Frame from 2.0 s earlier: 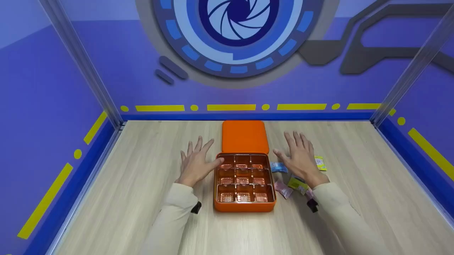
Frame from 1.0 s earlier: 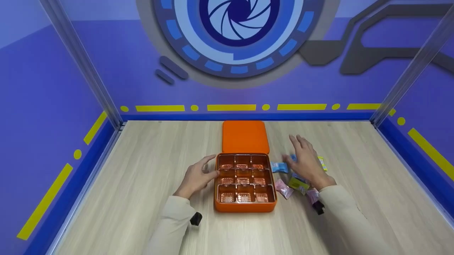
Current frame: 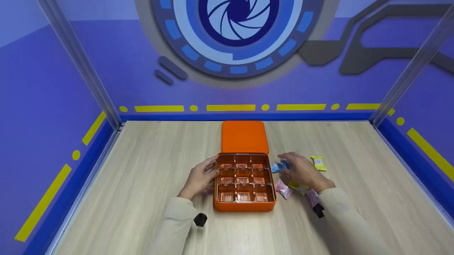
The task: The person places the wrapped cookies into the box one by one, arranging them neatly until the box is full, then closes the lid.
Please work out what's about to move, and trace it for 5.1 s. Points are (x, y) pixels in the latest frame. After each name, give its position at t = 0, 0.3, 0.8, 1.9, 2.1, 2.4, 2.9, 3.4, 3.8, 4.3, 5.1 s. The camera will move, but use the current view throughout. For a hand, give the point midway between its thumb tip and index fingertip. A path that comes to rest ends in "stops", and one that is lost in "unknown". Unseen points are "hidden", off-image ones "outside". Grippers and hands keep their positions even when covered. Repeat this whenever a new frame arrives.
blue wrapped cookie: (279, 167) (280, 168) (279, 168) (281, 161) (282, 160) (283, 157) (281, 154) (276, 155) (273, 158) (267, 161) (256, 165)
right hand: (282, 166) (280, 170) (278, 171) (282, 165) (283, 163) (284, 160) (283, 157) (277, 158) (273, 161) (268, 163) (256, 167)

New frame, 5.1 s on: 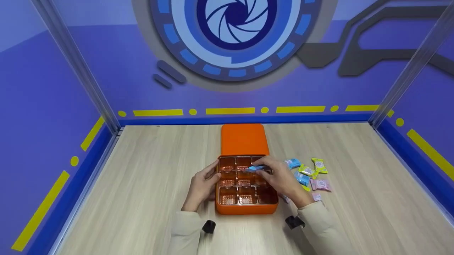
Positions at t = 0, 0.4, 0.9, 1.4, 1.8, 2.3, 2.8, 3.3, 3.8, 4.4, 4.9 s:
blue wrapped cookie: (256, 169) (252, 171) (248, 173) (241, 176) (238, 178) (233, 185) (230, 189) (229, 193) (228, 195) (227, 196) (227, 198)
right hand: (257, 171) (254, 173) (250, 176) (244, 179) (241, 182) (236, 187) (232, 191) (231, 195) stops

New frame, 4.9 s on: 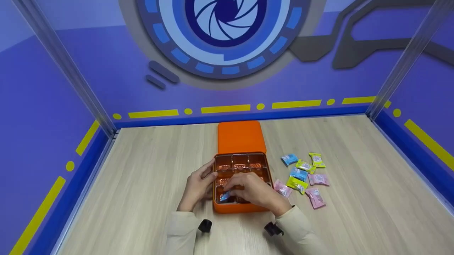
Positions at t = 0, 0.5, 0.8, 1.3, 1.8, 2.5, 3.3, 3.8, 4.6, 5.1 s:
right hand: (229, 194) (233, 187) (243, 178) (252, 169) (264, 162) (277, 156) (288, 158) (290, 161) (288, 165) (288, 167)

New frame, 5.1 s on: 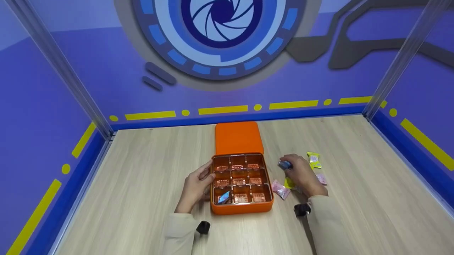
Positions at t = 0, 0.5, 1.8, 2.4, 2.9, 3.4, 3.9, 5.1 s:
blue wrapped cookie: (285, 165) (286, 164) (287, 160) (287, 158) (285, 158) (282, 156) (278, 156) (260, 164)
right hand: (285, 167) (286, 165) (287, 161) (289, 160) (288, 160) (286, 159) (281, 159) (265, 165)

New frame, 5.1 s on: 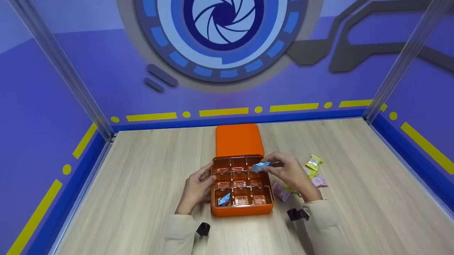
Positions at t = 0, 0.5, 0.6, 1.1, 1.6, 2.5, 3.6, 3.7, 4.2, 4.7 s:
blue wrapped cookie: (261, 166) (255, 171) (254, 173) (248, 182) (244, 189) (244, 193) (243, 197) stops
right hand: (265, 168) (259, 173) (257, 175) (252, 184) (248, 190) (247, 195) (246, 198) (246, 197) (247, 196) (252, 191)

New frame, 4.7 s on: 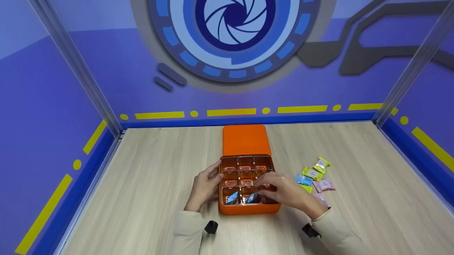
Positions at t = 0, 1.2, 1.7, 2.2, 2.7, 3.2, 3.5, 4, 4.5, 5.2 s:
right hand: (259, 192) (282, 177) (289, 175) (297, 175) (301, 177) (302, 181) (302, 183) (303, 184) (302, 180) (298, 177)

